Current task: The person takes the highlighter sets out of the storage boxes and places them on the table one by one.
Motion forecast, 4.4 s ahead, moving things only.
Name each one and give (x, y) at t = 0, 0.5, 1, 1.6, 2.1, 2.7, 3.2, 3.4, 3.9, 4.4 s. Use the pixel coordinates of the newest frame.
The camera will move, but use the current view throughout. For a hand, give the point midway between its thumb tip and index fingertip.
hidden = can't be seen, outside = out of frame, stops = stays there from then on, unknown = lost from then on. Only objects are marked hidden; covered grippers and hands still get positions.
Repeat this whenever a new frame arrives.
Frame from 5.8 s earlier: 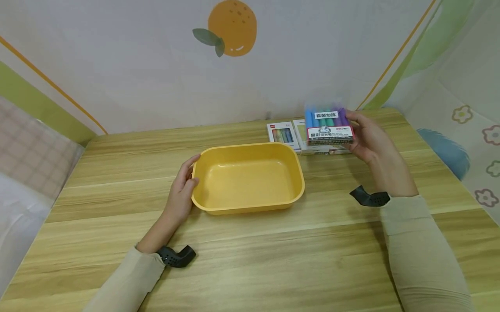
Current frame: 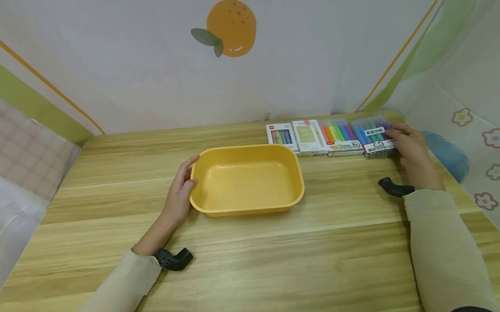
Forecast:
right hand: (384, 124) (382, 127) (381, 127) (380, 128) (379, 128) (379, 130) (380, 131) (380, 131) (378, 120) (345, 113)

